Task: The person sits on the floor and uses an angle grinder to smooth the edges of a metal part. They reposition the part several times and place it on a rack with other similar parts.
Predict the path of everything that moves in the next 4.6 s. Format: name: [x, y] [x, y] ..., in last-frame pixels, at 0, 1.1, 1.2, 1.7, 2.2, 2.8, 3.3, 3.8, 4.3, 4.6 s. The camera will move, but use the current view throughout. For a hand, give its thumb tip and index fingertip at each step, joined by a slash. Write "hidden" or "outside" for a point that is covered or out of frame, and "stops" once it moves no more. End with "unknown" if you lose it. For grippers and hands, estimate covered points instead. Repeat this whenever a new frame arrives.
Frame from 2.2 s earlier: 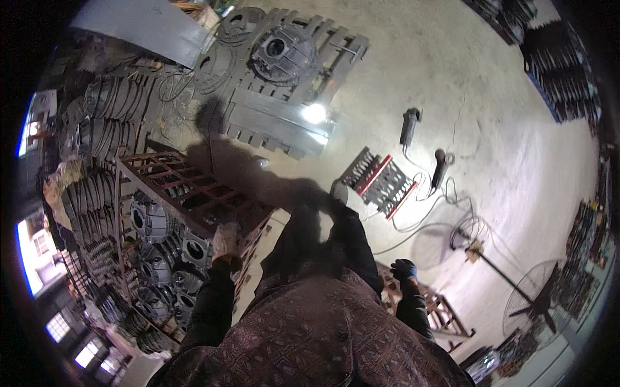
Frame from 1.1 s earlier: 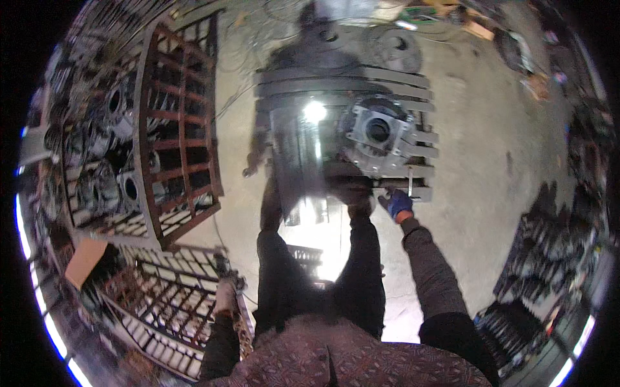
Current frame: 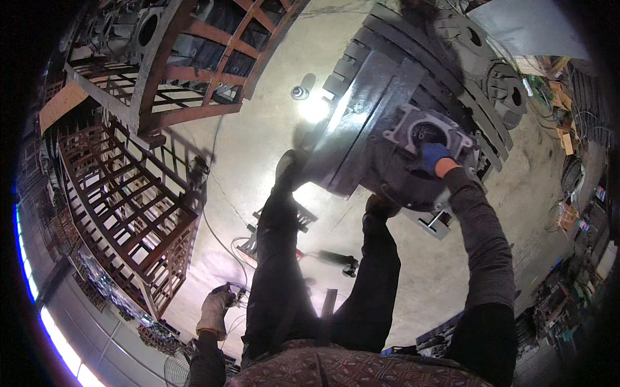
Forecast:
gray cast metal bell housing with square flange: [424, 150] [350, 161] [351, 161] [349, 150] [349, 150] [349, 150] [349, 150] [347, 152] [348, 143] [347, 142]
gray angle grinder: [336, 260] hidden hidden hidden [353, 287] [326, 309] [354, 310] [380, 257] [348, 212] [343, 212]
left hand: [230, 295]/[228, 288] [316, 189]/[323, 173] [324, 195]/[333, 179] [315, 253]/[331, 248] [303, 286]/[316, 292] [314, 319]/[317, 317] [323, 302]/[332, 301] [327, 187]/[338, 172] [351, 176]/[350, 161] [346, 174]/[346, 163]
right hand: [415, 161]/[420, 151] [369, 235]/[368, 236] [361, 247]/[360, 249] [345, 247]/[344, 248] [344, 295]/[348, 279] [317, 307]/[326, 297] [345, 309]/[355, 304] [368, 255]/[375, 255] [337, 225]/[349, 215] [333, 226]/[345, 216]

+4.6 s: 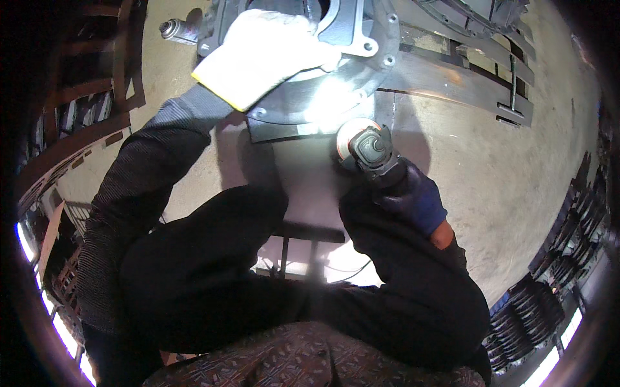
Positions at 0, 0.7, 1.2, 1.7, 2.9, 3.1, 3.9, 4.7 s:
gray cast metal bell housing with square flange: [300, 41] [293, 29] [299, 30] [301, 32] [311, 40] [312, 40] [312, 39] [310, 35]
gray angle grinder: [378, 160] [382, 150] [381, 153] [387, 154] [360, 151] [358, 149] [358, 148] [382, 156]
left hand: [325, 64]/[308, 45] [322, 55]/[338, 40] [330, 52]/[359, 34] [314, 41]/[350, 36] [342, 56]/[335, 32] [341, 63]/[326, 36] [335, 58]/[339, 41] [341, 69]/[356, 59]
right hand: [377, 198]/[387, 164] [373, 190]/[395, 149] [376, 191]/[392, 157] [383, 190]/[392, 163] [359, 189]/[376, 145] [357, 187]/[376, 148] [358, 184]/[376, 143] [376, 193]/[393, 158]

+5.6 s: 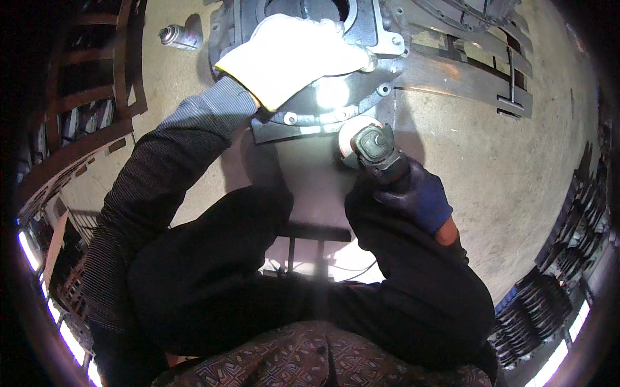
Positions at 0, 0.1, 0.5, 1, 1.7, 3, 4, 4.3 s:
gray cast metal bell housing with square flange: [308, 41] [308, 38] [311, 35] [312, 36] [321, 39] [318, 40] stops
left hand: [344, 68]/[352, 50] [332, 64]/[349, 54] [324, 60]/[322, 34] [323, 63]/[330, 35] [339, 74]/[334, 44] [341, 67]/[341, 35] [343, 68]/[342, 33] [345, 75]/[343, 37]

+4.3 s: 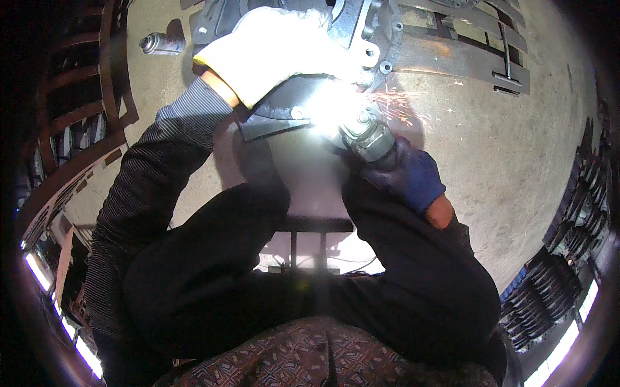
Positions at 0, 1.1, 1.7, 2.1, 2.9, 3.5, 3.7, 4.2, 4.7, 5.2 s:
gray angle grinder: [370, 139] [377, 145] [373, 140] [378, 144] [378, 148] [375, 140] [375, 139] [377, 140] [381, 146] [376, 138]
right hand: [367, 174]/[386, 136] [378, 181]/[392, 141] [368, 173]/[388, 138] [376, 182]/[394, 144] [374, 183]/[390, 150] [367, 171]/[387, 133] [368, 172]/[387, 137] [372, 175]/[390, 142] [375, 183]/[395, 146] [371, 175]/[389, 137]

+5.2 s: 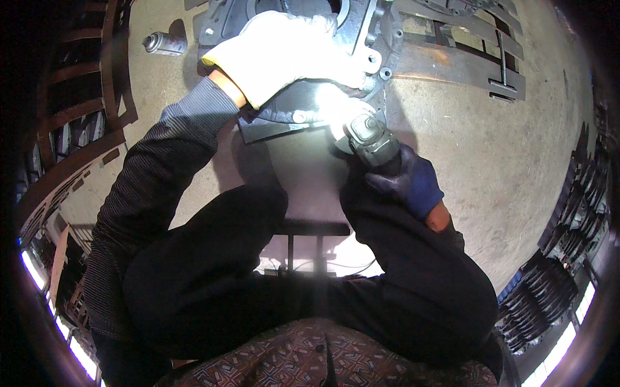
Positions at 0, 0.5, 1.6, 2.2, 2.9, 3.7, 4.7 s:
gray angle grinder: [374, 143] [382, 149] [374, 148] [389, 149] stops
left hand: [328, 58]/[324, 29] [324, 58]/[321, 28] [329, 59]/[319, 26] [327, 63]/[351, 52] [321, 43]/[339, 21] [344, 56]/[361, 41] [298, 40]/[315, 27]
right hand: [369, 179]/[387, 142] [376, 184]/[391, 149] [372, 182]/[387, 143] [383, 186]/[401, 153] [381, 186]/[395, 153] [384, 186]/[398, 156] [385, 184]/[393, 152]

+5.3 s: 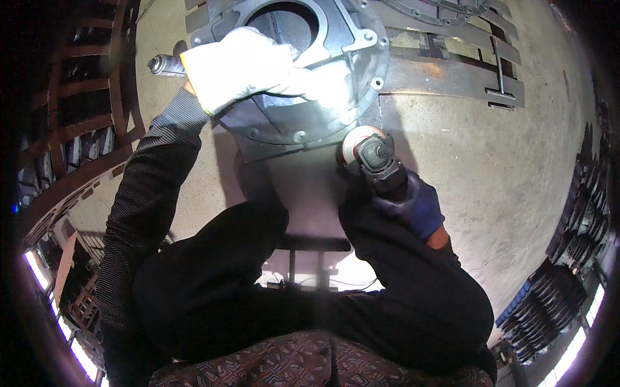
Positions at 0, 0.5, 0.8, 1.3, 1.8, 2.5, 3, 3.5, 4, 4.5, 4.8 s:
gray cast metal bell housing with square flange: [289, 53] [293, 54] [290, 54] [285, 52] [281, 52] [280, 55] [281, 52] [277, 55] [279, 59] [276, 67] [287, 82]
gray angle grinder: [380, 164] [381, 163] [382, 166] [382, 164] [400, 160] [455, 190] [452, 204] [462, 180] stops
left hand: [283, 74]/[293, 47] [314, 82]/[330, 61] [299, 76]/[304, 58] [283, 71]/[285, 54] [275, 83]/[286, 62] [241, 84]/[246, 61] [258, 93]/[268, 68] [203, 92]/[196, 70] [174, 100]/[178, 93] [184, 96]/[195, 91] [193, 91]/[205, 88]
right hand: [376, 200]/[391, 169] [378, 196]/[390, 170] [377, 196]/[387, 172] [375, 198]/[390, 171] [389, 189]/[405, 174] [444, 193]/[451, 200] [444, 207]/[455, 206] [382, 73]/[380, 69] [387, 65]/[380, 62] [368, 40]/[364, 33] [380, 77]/[377, 59]

